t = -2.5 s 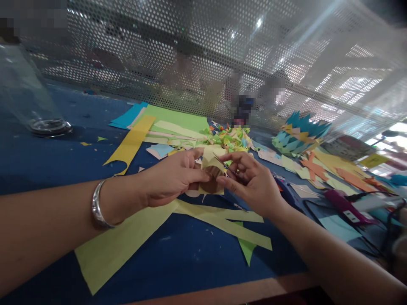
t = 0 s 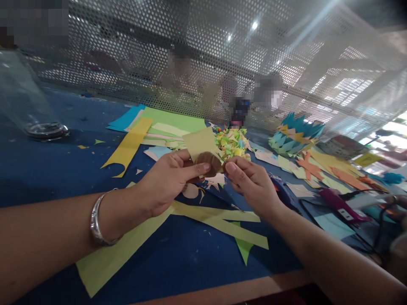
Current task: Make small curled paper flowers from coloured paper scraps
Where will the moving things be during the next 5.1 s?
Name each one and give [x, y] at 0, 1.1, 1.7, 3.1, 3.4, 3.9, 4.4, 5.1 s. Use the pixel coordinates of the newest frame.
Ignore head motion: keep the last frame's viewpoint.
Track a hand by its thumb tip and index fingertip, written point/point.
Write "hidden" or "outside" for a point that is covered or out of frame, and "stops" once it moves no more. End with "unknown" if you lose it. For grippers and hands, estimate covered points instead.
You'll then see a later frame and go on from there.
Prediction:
brown cardboard circle template: [208, 164] [213, 170] [208, 166] [207, 168] [207, 168] [206, 168] [205, 168] [200, 161]
small yellow-green paper piece: [202, 146] [206, 148] [214, 145] [220, 149] [221, 150] [224, 152] [224, 154] [220, 151]
left hand: [218, 166]/[216, 164] [219, 171]/[221, 167] [216, 166]/[217, 166] [217, 171]/[218, 167] [217, 172]/[218, 170] [217, 172]/[218, 169] [214, 174]/[219, 167] [209, 168]/[210, 166]
right hand: [228, 166]/[227, 177] [229, 169]/[237, 185] [230, 167]/[233, 184] [230, 168]/[233, 186] [229, 168]/[234, 186] [229, 169]/[233, 186] [228, 169]/[233, 187] [230, 166]/[231, 185]

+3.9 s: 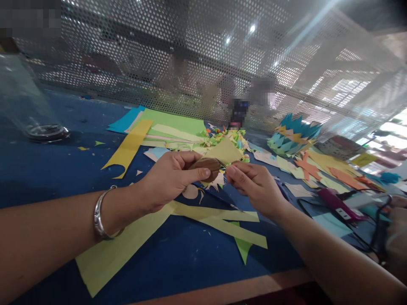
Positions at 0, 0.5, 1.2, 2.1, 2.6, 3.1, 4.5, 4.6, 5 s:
brown cardboard circle template: [205, 169] [204, 169] [199, 162] [204, 169] [205, 174] [206, 175] [206, 178] [206, 179] [206, 184]
small yellow-green paper piece: [223, 153] [223, 155] [219, 152] [222, 158] [221, 162] [221, 163] [217, 170] [213, 174] hidden
small metal scissors: [225, 169] [224, 168] [223, 162] [224, 167] [223, 171] [223, 172] [222, 176] [222, 176] [231, 179]
left hand: [216, 173]/[217, 169] [214, 174]/[218, 167] [208, 169]/[210, 167] [211, 175]/[216, 172] [212, 179]/[217, 177] [211, 180]/[218, 179] [209, 186]/[215, 189] [208, 187]/[215, 190] [212, 193]/[210, 197]
right hand: [228, 169]/[232, 186] [227, 170]/[232, 187] [228, 167]/[230, 185] [227, 170]/[229, 187] [224, 172]/[229, 189] [225, 172]/[232, 189] [223, 176]/[232, 192] [222, 176]/[232, 192] [213, 190]/[221, 186]

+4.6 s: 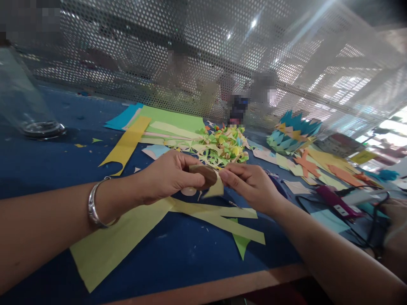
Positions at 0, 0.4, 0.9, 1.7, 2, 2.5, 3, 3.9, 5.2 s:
brown cardboard circle template: [203, 176] [204, 181] [209, 171] [209, 170] [209, 171] [209, 171] [209, 170] [208, 179] [208, 177]
small yellow-green paper piece: [211, 171] hidden hidden hidden hidden [199, 164] [199, 161] [209, 170] [209, 168]
small metal scissors: [220, 173] [229, 176] [229, 167] [223, 163] [222, 165] [224, 166] [225, 167] [227, 167] [222, 170]
left hand: [206, 184]/[212, 187] [209, 190]/[208, 194] [214, 171]/[212, 176] [218, 174]/[214, 174] [218, 175]/[217, 177] [217, 176]/[215, 177] [217, 175]/[216, 177] [218, 187]/[207, 193] [217, 177]/[215, 186]
right hand: [220, 173]/[230, 189] [211, 187]/[219, 182] [216, 176]/[224, 179] [228, 165]/[226, 184] [226, 167]/[226, 186] [226, 168]/[230, 187] [227, 167]/[232, 188] [215, 178]/[221, 179] [224, 171]/[229, 189]

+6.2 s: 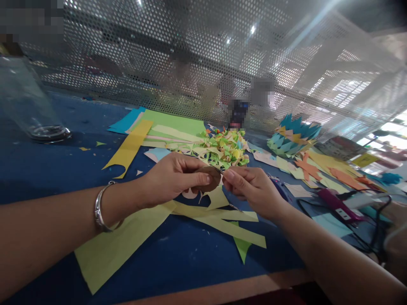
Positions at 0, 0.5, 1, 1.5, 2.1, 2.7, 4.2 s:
brown cardboard circle template: [208, 179] [208, 179] [207, 180] [206, 180] [201, 184] [179, 187] [179, 187]
small yellow-green paper piece: hidden hidden hidden hidden hidden [190, 170] [200, 168]
small metal scissors: [222, 173] [222, 173] [221, 174] [223, 172] [232, 174] [225, 177] [221, 179]
left hand: [215, 180]/[214, 187] [214, 182]/[217, 186] [212, 183]/[214, 189] [214, 184]/[214, 186] [202, 195]/[196, 185] [191, 162]/[175, 171] [205, 169]/[196, 162]
right hand: [224, 173]/[231, 193] [224, 174]/[231, 194] [224, 176]/[233, 195] [227, 167]/[232, 185] [218, 172]/[235, 184] [218, 180]/[232, 186] [218, 182]/[220, 175]

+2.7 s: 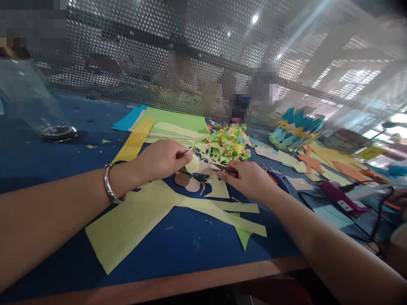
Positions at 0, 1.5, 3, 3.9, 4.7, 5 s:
small yellow-green paper piece: [192, 164] [201, 162] [207, 171] [210, 170] [213, 172] [212, 173]
left hand: [193, 157]/[177, 165] [206, 162]/[197, 155] [217, 175]/[216, 183] [213, 174]/[209, 179] [204, 179]/[199, 179] [208, 176]/[206, 171]
right hand: [219, 173]/[232, 179] [218, 174]/[221, 169] [213, 173]/[220, 175] [213, 175]/[220, 180] [217, 181]/[219, 181] [218, 181]/[222, 182]

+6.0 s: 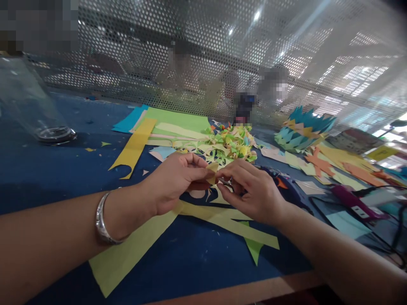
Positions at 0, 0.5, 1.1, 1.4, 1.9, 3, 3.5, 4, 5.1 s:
small yellow-green paper piece: [212, 175] [215, 174] [219, 170] [219, 172] [219, 173] [218, 176] [219, 179] [220, 180] [216, 188]
small metal scissors: [226, 183] hidden hidden hidden hidden hidden hidden hidden [235, 186]
left hand: [218, 171]/[205, 170] [224, 167]/[215, 170] [232, 179]/[226, 170] [228, 179]/[226, 173] [228, 181]/[227, 175] [225, 185]/[218, 192] [223, 188]/[216, 194] [206, 188]/[203, 185] [205, 189]/[201, 188]
right hand: [223, 185]/[218, 180] [226, 181]/[225, 181] [225, 176]/[227, 175] [223, 176]/[227, 176] [223, 178]/[227, 175] [223, 179]/[228, 178] [223, 183]/[228, 181] [225, 182]/[228, 183] [226, 191]/[226, 192]

